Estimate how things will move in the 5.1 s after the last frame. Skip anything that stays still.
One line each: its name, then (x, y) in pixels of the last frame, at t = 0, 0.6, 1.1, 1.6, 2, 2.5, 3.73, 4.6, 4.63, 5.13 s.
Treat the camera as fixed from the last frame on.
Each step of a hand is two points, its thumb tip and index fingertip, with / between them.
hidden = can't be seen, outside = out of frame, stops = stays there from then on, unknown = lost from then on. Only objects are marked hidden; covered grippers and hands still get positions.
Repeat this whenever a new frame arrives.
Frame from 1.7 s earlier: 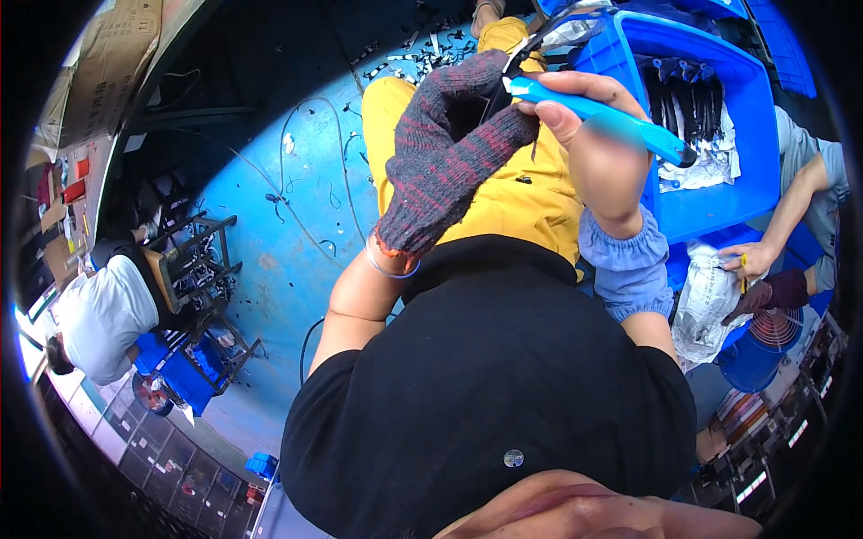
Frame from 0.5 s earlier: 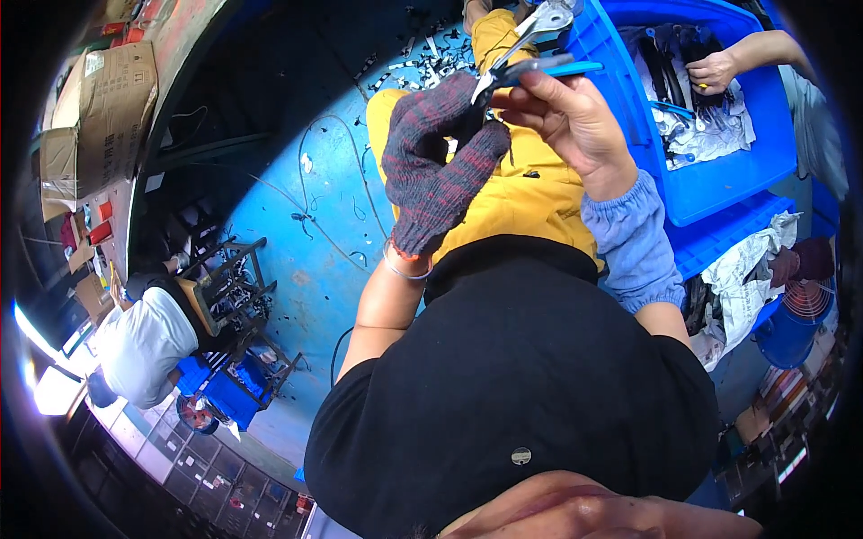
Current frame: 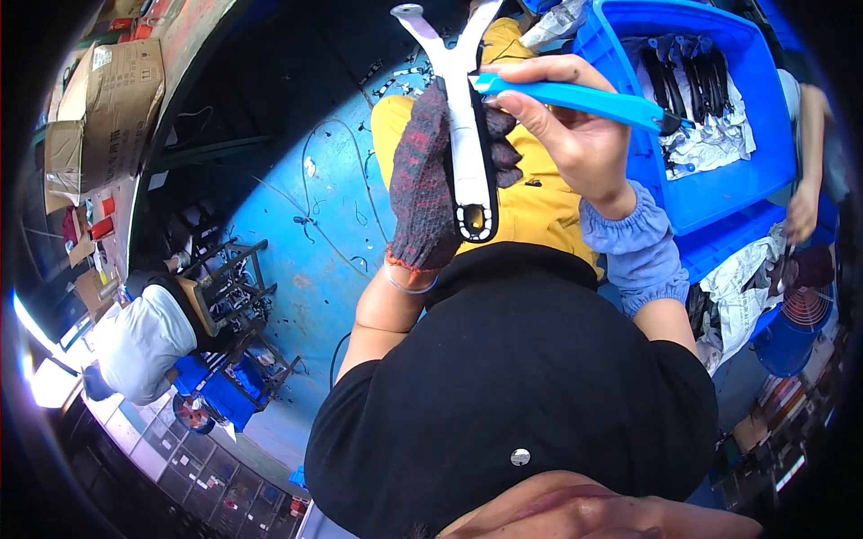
blue utility knife: (580, 100) (570, 52) (568, 87) (552, 192) (556, 130) (581, 135) (528, 222) (606, 105) (616, 104) (652, 108)
black handle with forked metal bracket: (464, 128) (464, 124) (471, 102) (409, 83) (481, 120) (490, 139) (464, 118) (501, 154) (502, 156) (453, 173)
left hand: (416, 97)/(478, 92) (431, 103)/(467, 92) (463, 111)/(481, 95) (393, 74)/(412, 63) (448, 98)/(484, 82) (480, 132)/(491, 95) (466, 112)/(475, 97) (521, 151)/(529, 116) (513, 143)/(527, 116) (440, 170)/(471, 164)
right hand: (503, 103)/(505, 75) (533, 39)/(515, 28) (531, 64)/(504, 55) (506, 175)/(493, 168) (513, 117)/(509, 85) (541, 113)/(534, 91) (504, 209)/(489, 206) (562, 103)/(584, 90) (580, 95)/(598, 84) (622, 83)/(617, 73)

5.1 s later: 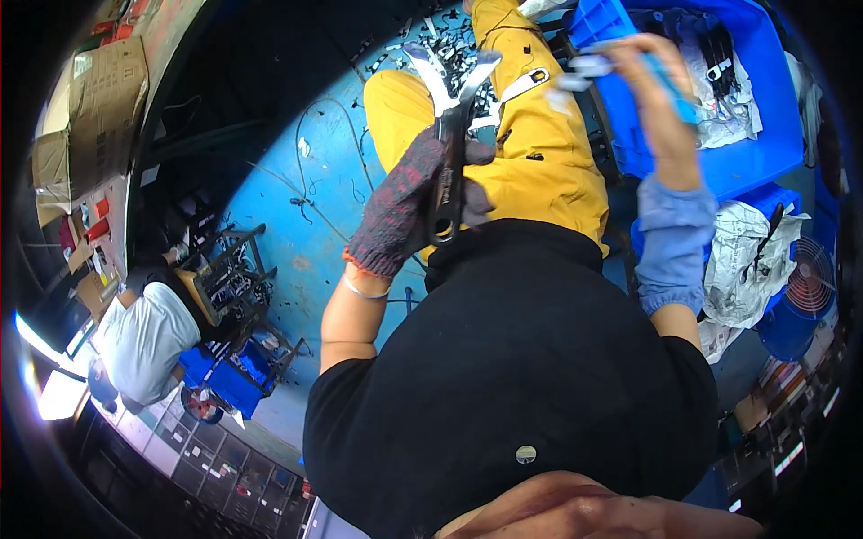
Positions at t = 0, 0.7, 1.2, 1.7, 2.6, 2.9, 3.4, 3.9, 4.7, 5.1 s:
blue utility knife: (663, 81) (499, 94) (481, 63) (537, 124) (718, 363) (700, 344) (727, 314) (730, 358) (664, 108) (651, 80)
black handle with forked metal bracket: (452, 148) (430, 120) (451, 177) (499, 66) (733, 359) (713, 339) (741, 291) (747, 328) hidden hidden
left hand: (437, 146)/(471, 138) (420, 118)/(445, 129) (428, 146)/(463, 173) (496, 119)/(489, 70) (671, 425)/(700, 401) (721, 297)/(732, 265) (695, 273)/(722, 276) (687, 313)/(693, 306) (639, 229)/(655, 207) (561, 141)/(562, 123)
right hand: (631, 54)/(625, 43) (456, 86)/(463, 85) (446, 63)/(453, 54) (514, 133)/(527, 86) (723, 350)/(727, 360) (703, 330)/(704, 345) (728, 291)/(744, 294) (730, 334)/(747, 332) (657, 113)/(662, 107) (627, 81)/(634, 76)

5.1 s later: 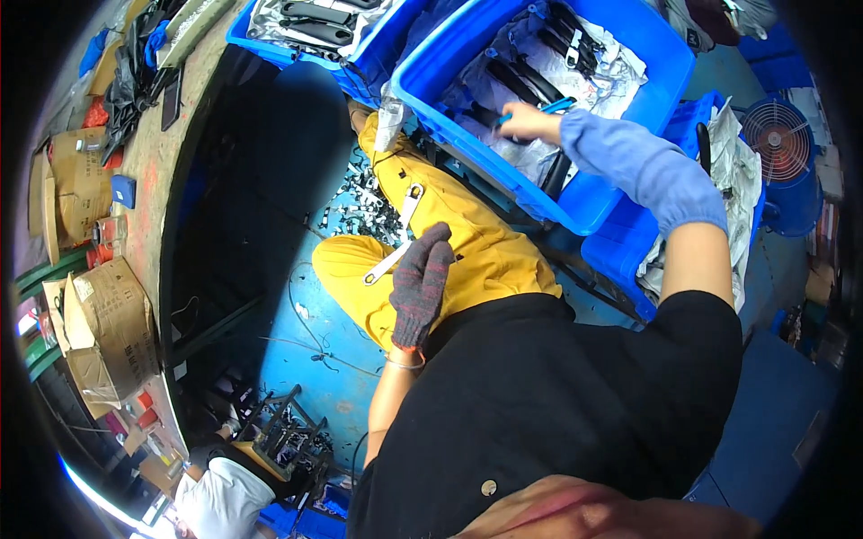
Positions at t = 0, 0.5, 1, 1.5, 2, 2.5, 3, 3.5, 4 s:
blue utility knife: (519, 117) (489, 242) (421, 282) (405, 251) (414, 275) (406, 253) (416, 186) (416, 249) (379, 99)
black handle with forked metal bracket: (485, 117) (382, 209) (341, 253) (341, 247) (341, 260) (367, 259) (337, 259) (316, 265) (336, 273)
left hand: (448, 250)/(446, 231) (349, 184)/(384, 159) (309, 238)/(340, 218) (321, 241)/(336, 214) (354, 245)/(347, 218) (362, 243)/(373, 222) (327, 253)/(328, 225) (319, 258)/(302, 226) (337, 259)/(331, 234)
right hand: (499, 136)/(505, 124) (462, 256)/(450, 230) (405, 276)/(382, 274) (388, 256)/(369, 255) (404, 272)/(373, 282) (393, 252)/(376, 252) (390, 180)/(383, 171) (384, 253)/(384, 252) (371, 90)/(352, 86)

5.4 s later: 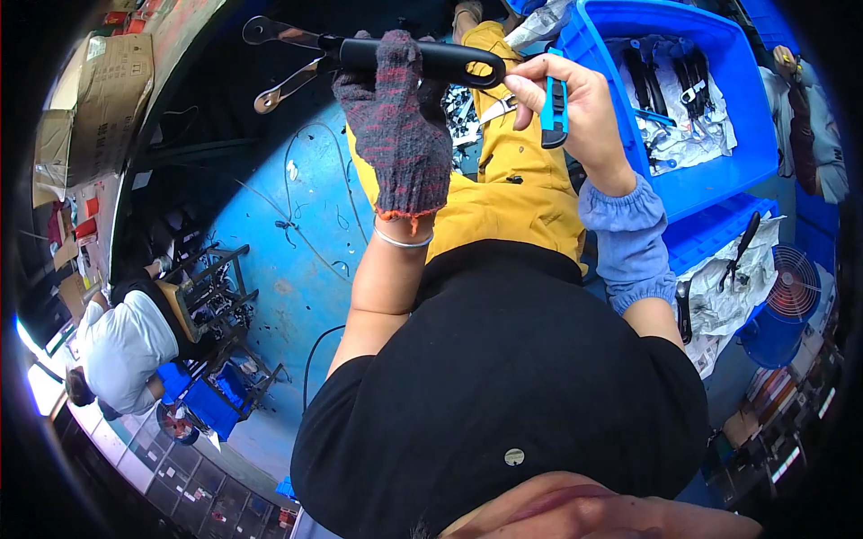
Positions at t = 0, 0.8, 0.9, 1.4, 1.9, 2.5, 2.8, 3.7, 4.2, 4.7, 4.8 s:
blue utility knife: (554, 108) (568, 89) (571, 97) (599, 76) (608, 102) (596, 74) (606, 74) (626, 95) (622, 103) (577, 116) (564, 149)
black handle with forked metal bracket: (391, 58) (397, 55) (401, 55) (466, 80) (510, 85) (521, 89) (518, 88) (506, 112) (499, 110) (490, 104) (461, 90)
left hand: (401, 48)/(371, 42) (407, 46)/(377, 43) (408, 48)/(378, 44) (475, 63)/(463, 43) (537, 107)/(508, 57) (537, 124)/(518, 77) (541, 129)/(523, 80) (477, 76)/(523, 79) (471, 76)/(519, 89) (460, 76)/(483, 77) (421, 65)/(454, 60)
right hand: (514, 81)/(507, 79) (528, 69)/(515, 65) (523, 78)/(512, 71) (580, 47)/(542, 36) (542, 97)/(545, 68) (566, 80)/(552, 58) (562, 82)/(550, 56) (549, 86)/(550, 61) (578, 67)/(547, 57) (535, 84)/(516, 69) (523, 123)/(509, 107)

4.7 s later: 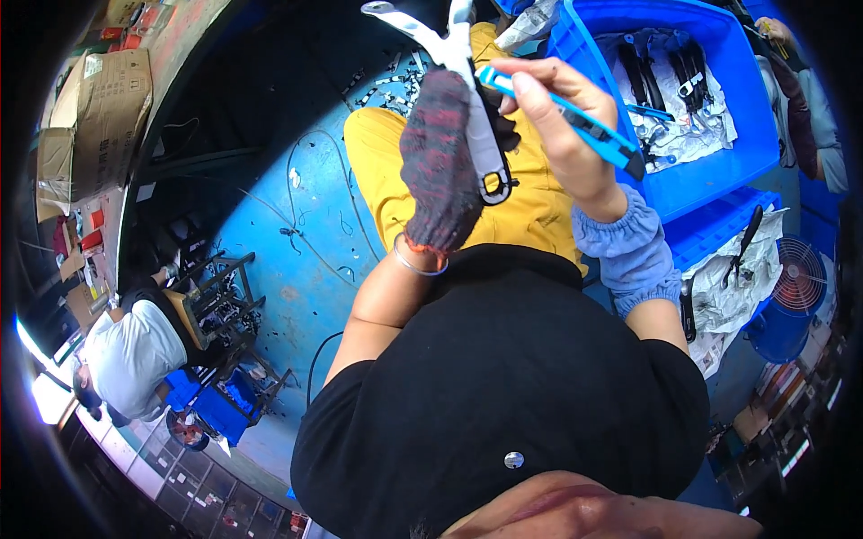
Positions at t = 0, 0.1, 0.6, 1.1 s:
blue utility knife: (562, 117) (551, 152) (595, 126) (603, 129)
black handle with forked metal bracket: (475, 110) (445, 98) (513, 123) (501, 136)
left hand: (442, 84)/(467, 83) (403, 75)/(438, 68) (492, 95)/(515, 93) (485, 110)/(508, 95)
right hand: (517, 88)/(498, 73) (509, 128)/(494, 112) (547, 108)/(548, 71) (552, 101)/(544, 82)

